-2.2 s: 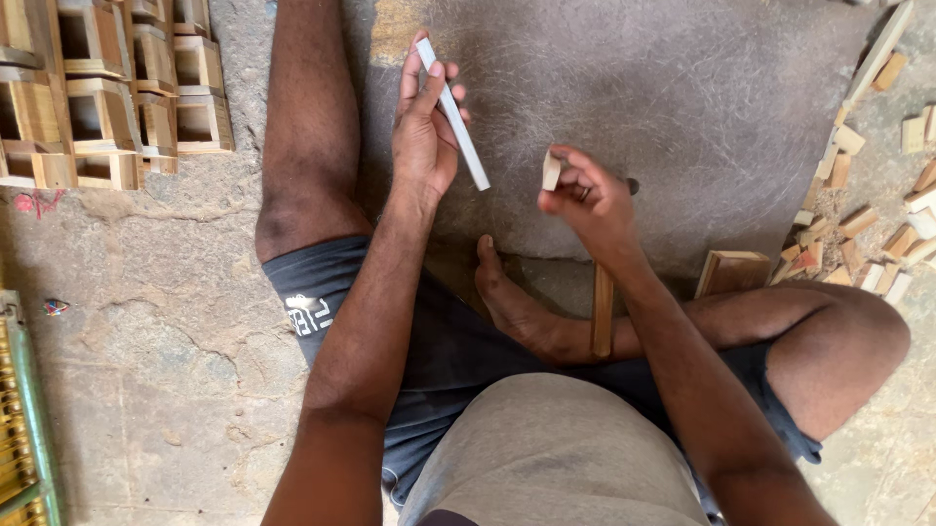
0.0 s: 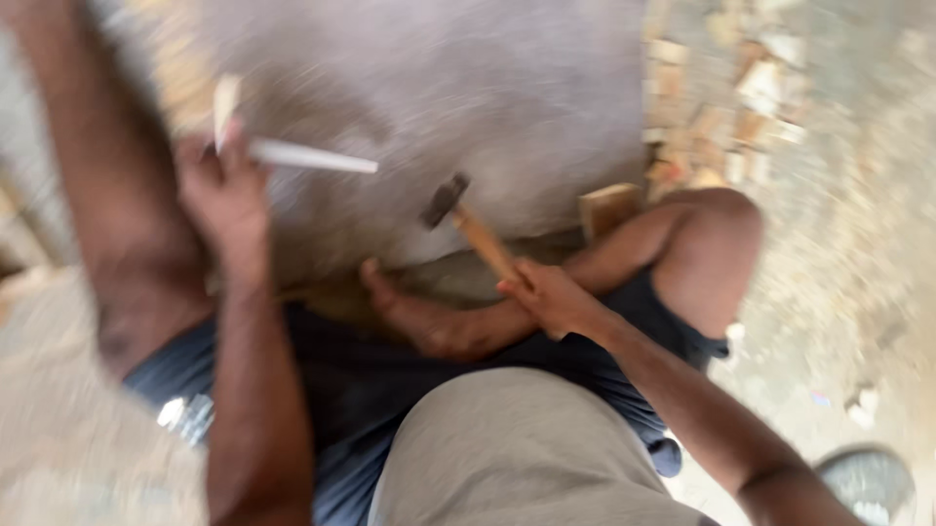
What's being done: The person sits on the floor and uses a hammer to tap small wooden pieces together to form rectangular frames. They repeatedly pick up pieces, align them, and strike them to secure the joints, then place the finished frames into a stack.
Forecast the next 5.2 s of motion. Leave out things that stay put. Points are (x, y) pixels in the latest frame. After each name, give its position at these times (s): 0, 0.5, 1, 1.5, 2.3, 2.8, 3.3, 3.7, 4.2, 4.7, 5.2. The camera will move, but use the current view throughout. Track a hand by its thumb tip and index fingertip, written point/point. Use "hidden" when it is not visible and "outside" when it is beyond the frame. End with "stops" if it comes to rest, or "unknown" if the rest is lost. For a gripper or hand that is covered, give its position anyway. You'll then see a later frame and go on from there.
hammer with wooden handle: (487, 245) (483, 274) (483, 274) (483, 274) (483, 274) (483, 274) (433, 220) (487, 258) (466, 245) stops
long white wooden slat: (300, 155) (333, 175) (364, 172) (215, 165) (294, 194) (304, 196) (285, 197) (320, 181) (311, 170) (309, 152) hidden
small pale wooden block: (225, 108) (275, 158) (304, 157) (255, 215) hidden hidden hidden (294, 192) (273, 181) (253, 169) hidden
small tan wooden block: hidden (697, 27) (719, 11) (380, 165) (360, 174) (363, 173) (349, 175) (365, 168) (373, 152) (369, 135) hidden
long cream wooden slat: hidden hidden hidden hidden hidden hidden hidden hidden outside (399, 107) (312, 167)
left hand: (243, 145)/(237, 145) (291, 172)/(267, 182) (338, 167)/(307, 147) (222, 143)/(197, 107) (356, 188)/(345, 154) (359, 184)/(346, 157) (352, 189)/(314, 115) (332, 196)/(317, 163) (295, 201)/(282, 173) (343, 128)/(343, 96) (374, 161)/(361, 131)
right hand: (511, 274)/(514, 262) (690, 27)/(693, 13) (732, 21)/outside (397, 180)/(380, 150) (360, 189)/(352, 163) (437, 227)/(454, 191) (439, 259)/(441, 232) (466, 238)/(476, 216) outside (441, 164)/(420, 162) (478, 227)/(478, 214)

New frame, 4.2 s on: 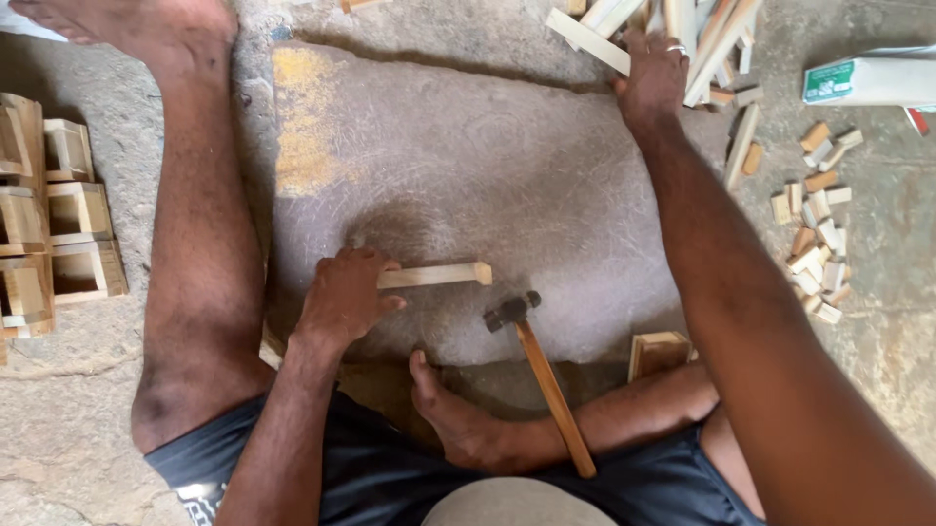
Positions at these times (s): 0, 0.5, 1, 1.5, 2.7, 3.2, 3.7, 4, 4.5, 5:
hammer with wooden handle: (544, 380) (544, 380) (544, 380) (544, 367) (604, 366) (587, 346) (598, 350) (580, 368) (569, 321) (591, 357)
long white wooden slat: (420, 276) (446, 289) hidden hidden hidden hidden hidden hidden hidden hidden
small pale wooden block: (407, 313) (389, 295) hidden hidden hidden hidden hidden hidden hidden hidden
small tan wooden block: (484, 273) (509, 287) hidden hidden hidden hidden hidden hidden hidden hidden
long cream wooden slat: (654, 26) (536, 257) (430, 286) (442, 298) (444, 273) (441, 294) (442, 289) (436, 288) (445, 298) (491, 289)
left hand: (397, 305)/(391, 272) (492, 283)/(490, 239) (488, 291)/(484, 259) (492, 297)/(493, 271) (414, 263)/(402, 231) (493, 295)/(496, 271) (493, 295)/(496, 270) (490, 290)/(486, 272) (497, 300)/(500, 252) (478, 304)/(478, 279)
right hand: (610, 74)/(626, 39) (560, 318)/(541, 312) (568, 372)/(566, 354) (537, 377)/(538, 362) (588, 378)/(592, 381) (572, 367)/(570, 365) (584, 388)/(587, 370) (580, 397)/(591, 364) (571, 356)/(580, 342) (582, 394)/(600, 376)

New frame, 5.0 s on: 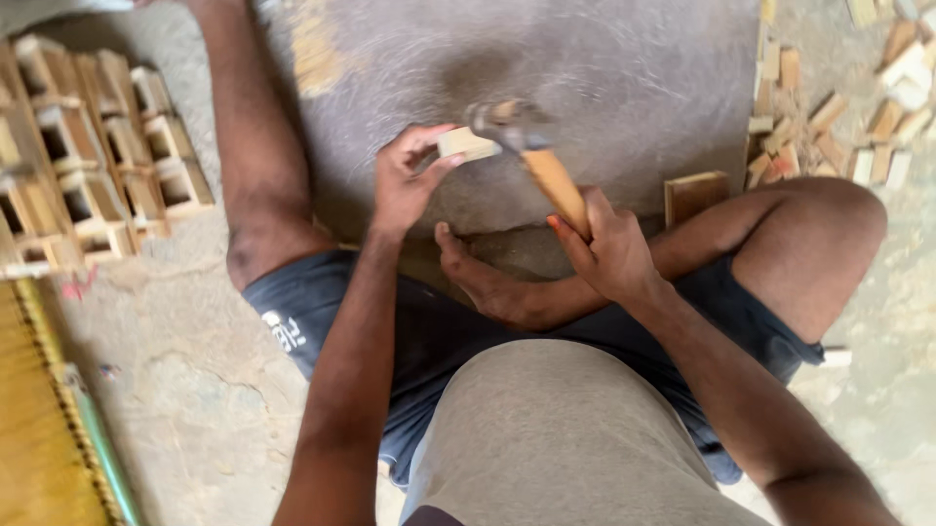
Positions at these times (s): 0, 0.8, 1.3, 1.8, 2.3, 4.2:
hammer with wooden handle: (556, 184) (635, 177) (545, 229) (544, 242) (531, 227) (531, 227)
long white wooden slat: hidden hidden hidden (470, 173) (514, 200) hidden
small pale wooden block: hidden hidden hidden (444, 225) (497, 261) hidden
small tan wooden block: hidden hidden hidden (476, 108) (483, 145) hidden
long cream wooden slat: (459, 143) (465, 136) (469, 113) (443, 161) (470, 210) outside
left hand: (451, 160)/(444, 134) (460, 147)/(445, 139) (447, 126)/(438, 124) (471, 166)/(455, 161) (480, 195)/(488, 201) (348, 129)/(356, 121)
right hand: (552, 223)/(569, 202) (568, 200)/(580, 181) (536, 236)/(548, 238) (552, 221)/(557, 201) (510, 248)/(512, 233) outside

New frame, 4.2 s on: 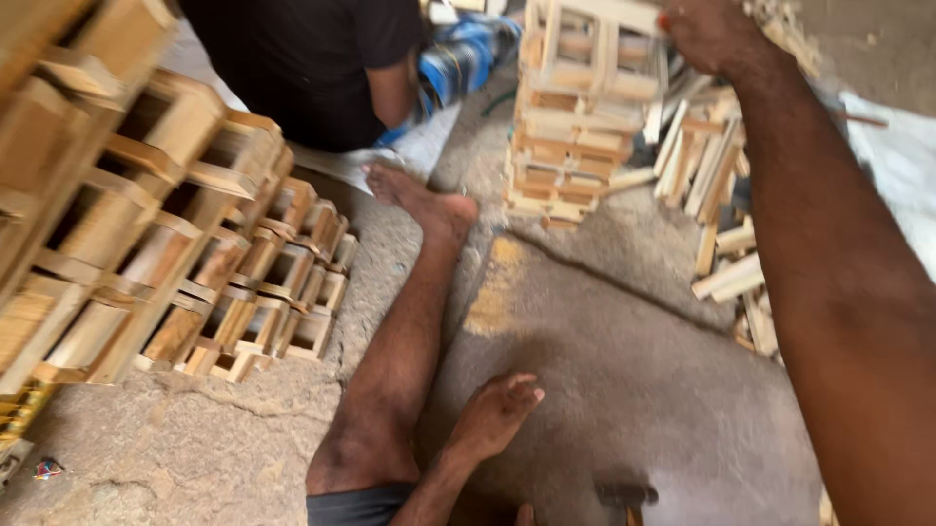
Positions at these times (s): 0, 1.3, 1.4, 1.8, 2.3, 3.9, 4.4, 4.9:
long whitish wooden slat: hidden (737, 289) (739, 285) (708, 304) (521, 332) (485, 387) (498, 396) (488, 387)
long yellowish wooden slat: hidden (752, 294) (750, 290) (694, 304) (517, 325) stops
small brown wooden block: hidden hidden hidden hidden hidden hidden outside (773, 501)
left hand: (538, 394)/(528, 379) (727, 335)/(695, 271) (746, 316)/(724, 258) (712, 328)/(702, 302) (524, 342)/(512, 332) (490, 348)/(494, 340) (512, 358)/(513, 351) (501, 351)/(501, 342)
right hand: (659, 19)/outside outside outside outside outside/(751, 521) outside outside (795, 525)/(791, 478)

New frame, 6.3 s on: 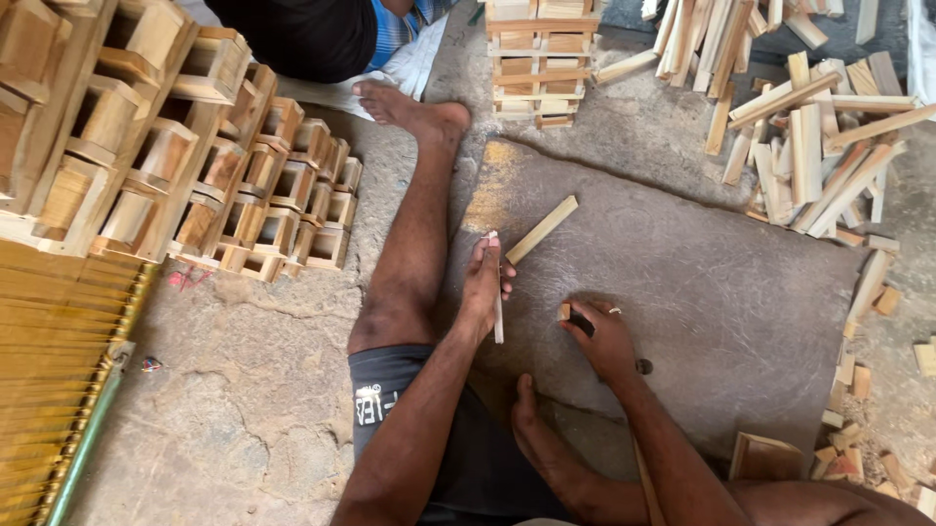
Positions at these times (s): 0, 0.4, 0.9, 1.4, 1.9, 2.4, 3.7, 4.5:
long whitish wooden slat: (496, 288) (496, 287) (493, 286) (496, 289) (492, 279) (495, 284) (521, 297) (523, 307)
left hand: (493, 241)/(502, 241) (494, 240)/(506, 243) (491, 240)/(497, 243) (494, 244)/(499, 245) (482, 237)/(497, 234) (488, 239)/(498, 238) (569, 320)/(572, 290) (563, 323)/(569, 300)
right hand: (564, 324)/(571, 300) (564, 323)/(572, 299) (565, 324)/(576, 300) (566, 323)/(576, 299) (564, 325)/(573, 301) (565, 323)/(573, 298) (565, 318)/(572, 297) (625, 439)/(636, 438)

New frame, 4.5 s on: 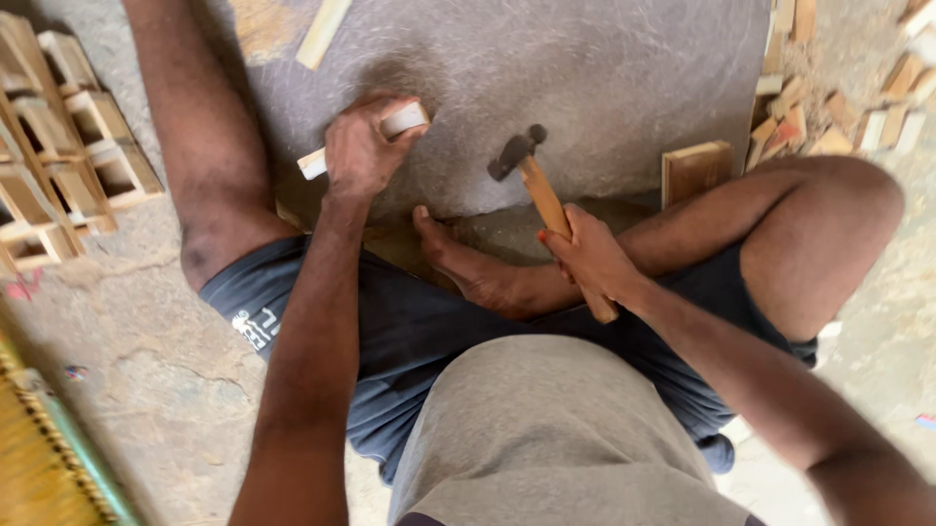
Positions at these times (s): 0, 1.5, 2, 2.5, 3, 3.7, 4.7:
hammer with wooden handle: (554, 222) (567, 241) (567, 241) (567, 241) (567, 241) (567, 241) (556, 207)
long whitish wooden slat: (363, 140) (408, 135) (387, 83) (302, 118) (346, 138) (376, 158) (379, 159)
small brown wooden block: (424, 117) (363, 108) (404, 72) (372, 166) hidden hidden hidden
small light wooden block: hidden outside (681, 69) (454, 144) (437, 140) stops
left hand: (420, 132)/(411, 98) (358, 114)/(342, 107) (388, 99)/(377, 72) (257, 77)/(262, 44) (405, 128)/(388, 91) (434, 153)/(429, 120) (440, 149)/(431, 121)
right hand: (539, 224)/(554, 214) outside (695, 92)/(707, 29) (445, 160)/(442, 125) (435, 155)/(429, 126) (457, 162)/(461, 114) (540, 232)/(548, 198)

